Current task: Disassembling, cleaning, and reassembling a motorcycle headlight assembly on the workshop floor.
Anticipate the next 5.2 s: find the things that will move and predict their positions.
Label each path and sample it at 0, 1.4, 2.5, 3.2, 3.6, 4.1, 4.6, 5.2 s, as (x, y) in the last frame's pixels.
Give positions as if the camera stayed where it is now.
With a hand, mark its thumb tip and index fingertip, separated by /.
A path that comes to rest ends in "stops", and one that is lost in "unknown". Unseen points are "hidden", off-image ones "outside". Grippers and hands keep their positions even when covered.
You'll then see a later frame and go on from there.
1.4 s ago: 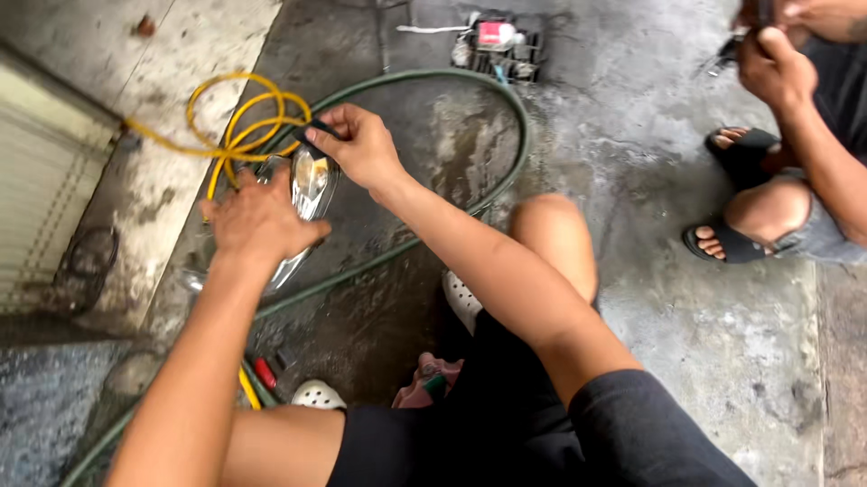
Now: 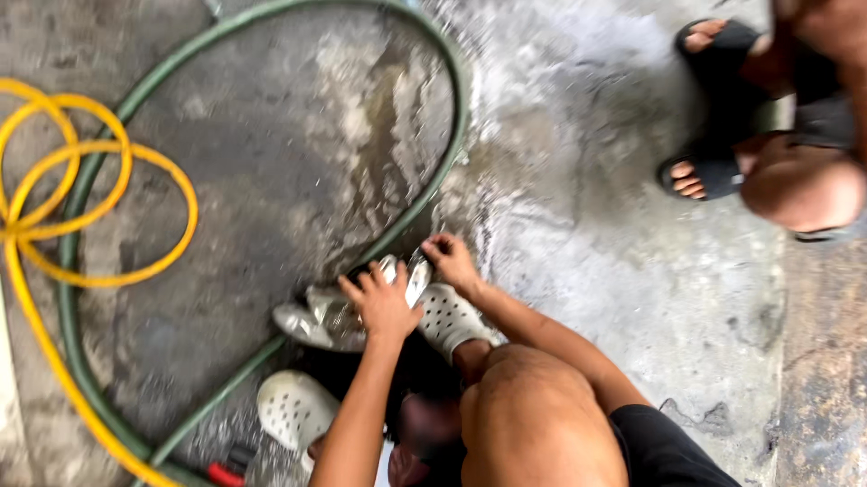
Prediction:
small dark piece of sandpaper: (424, 252) (435, 250) (433, 257) (435, 245) (431, 240) (431, 250) (441, 256) (441, 258)
right hand: (422, 242)/(425, 243) (422, 246)/(428, 252) (420, 253)/(427, 262) (424, 242)/(431, 248) (419, 238)/(426, 244) (423, 246)/(429, 252) (428, 251)/(432, 257) (426, 256)/(432, 260)

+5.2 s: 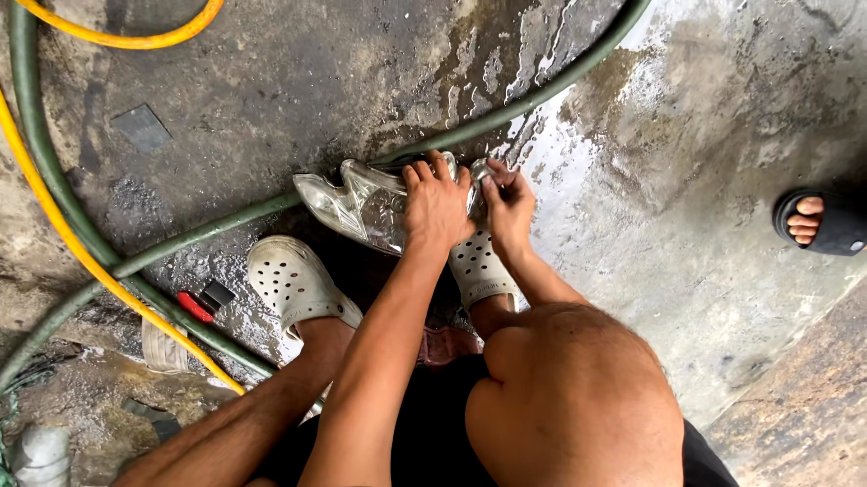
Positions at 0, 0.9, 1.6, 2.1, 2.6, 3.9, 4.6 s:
clear chrome motorcycle headlight assembly: (389, 204) (398, 208) (396, 208) (392, 206) (371, 190) (408, 180) (419, 178)
small dark piece of sandpaper: (499, 185) (510, 186) (503, 153) (535, 158) hidden (540, 173) hidden
left hand: (471, 219)/(462, 173) (479, 223)/(472, 175) (474, 220)/(467, 174) (468, 226)/(462, 178) (443, 222)/(442, 171) (416, 237)/(428, 158) (433, 233)/(435, 153)
right hand: (483, 175)/(487, 182) (500, 176)/(500, 182) (501, 148)/(506, 157) (538, 145)/(544, 149) (473, 222)/(453, 196) (530, 183)/(541, 139) (481, 222)/(467, 186)

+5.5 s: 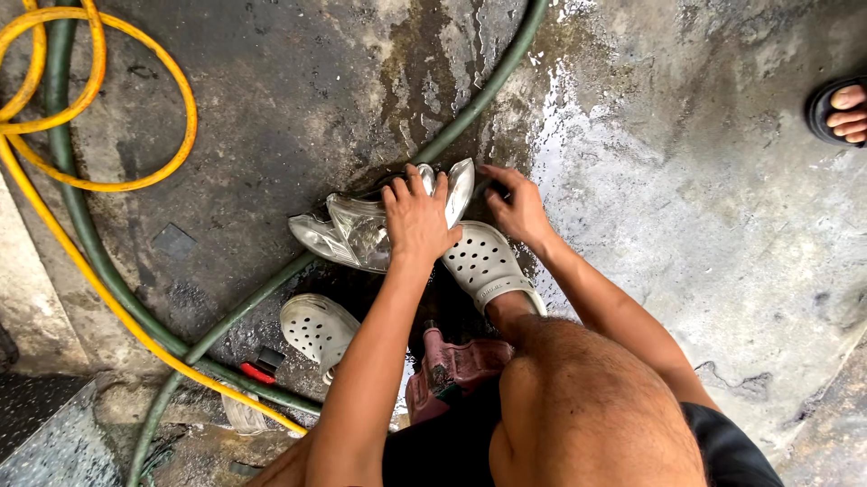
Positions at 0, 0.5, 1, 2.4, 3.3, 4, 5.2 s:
clear chrome motorcycle headlight assembly: (379, 222) (389, 224) (393, 220) (390, 215) (407, 209) (405, 206) (413, 212)
small dark piece of sandpaper: (493, 189) (478, 181) (475, 191) (472, 165) (484, 188) (474, 178) (469, 190)
left hand: (458, 230)/(441, 177) (423, 275)/(426, 203) (424, 269)/(430, 195) (432, 265)/(435, 187) (452, 254)/(428, 179) (454, 244)/(416, 177) (457, 251)/(419, 180)
right hand: (488, 197)/(479, 172) (485, 195)/(471, 177) (494, 237)/(474, 190) (488, 208)/(475, 149) (485, 208)/(474, 154) (458, 171)/(460, 166) (451, 187)/(469, 186)

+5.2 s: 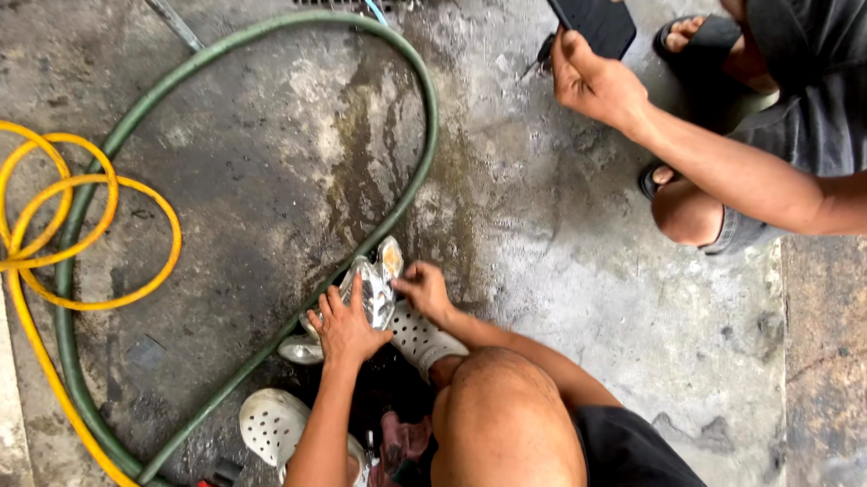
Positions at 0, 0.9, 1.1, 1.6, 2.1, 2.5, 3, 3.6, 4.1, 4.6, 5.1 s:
small dark piece of sandpaper: (404, 283) (409, 260) (407, 285) (410, 257) (406, 281) (411, 274) (411, 263) (416, 256) (410, 286) (414, 256) (420, 268)
right hand: (387, 282)/(404, 280) (393, 262)/(409, 267) (389, 285)/(404, 288) (396, 258)/(411, 262) (386, 283)/(402, 286) (389, 277)/(406, 279) (396, 263)/(411, 267) (402, 253)/(418, 258) (393, 288)/(413, 288) (401, 251)/(418, 258) (409, 261)/(420, 269)

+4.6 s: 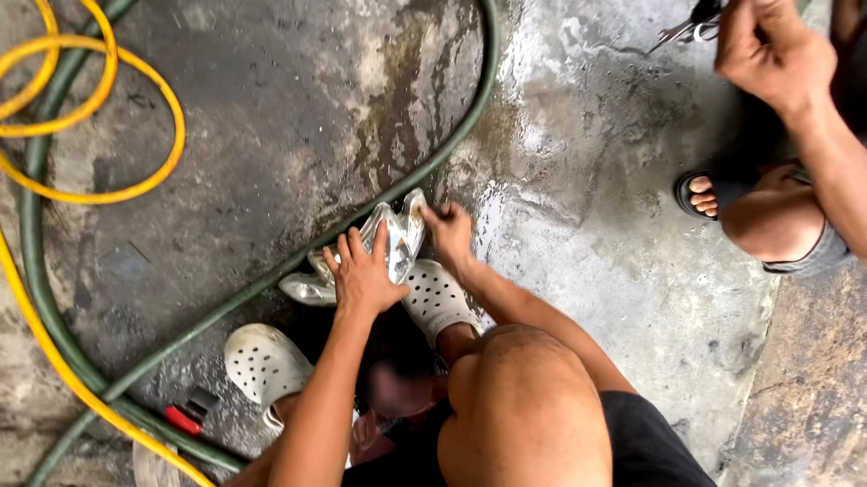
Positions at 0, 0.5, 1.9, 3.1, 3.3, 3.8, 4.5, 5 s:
small dark piece of sandpaper: (433, 212) (437, 226) (436, 223) (440, 200) (438, 231) (438, 199) (436, 231) (421, 181)
right hand: (421, 204)/(438, 215) (427, 216)/(436, 227) (422, 216)/(436, 230) (431, 193)/(444, 205) (423, 224)/(435, 233) (428, 191)/(441, 206) (417, 223)/(434, 236) (406, 187)/(423, 191)

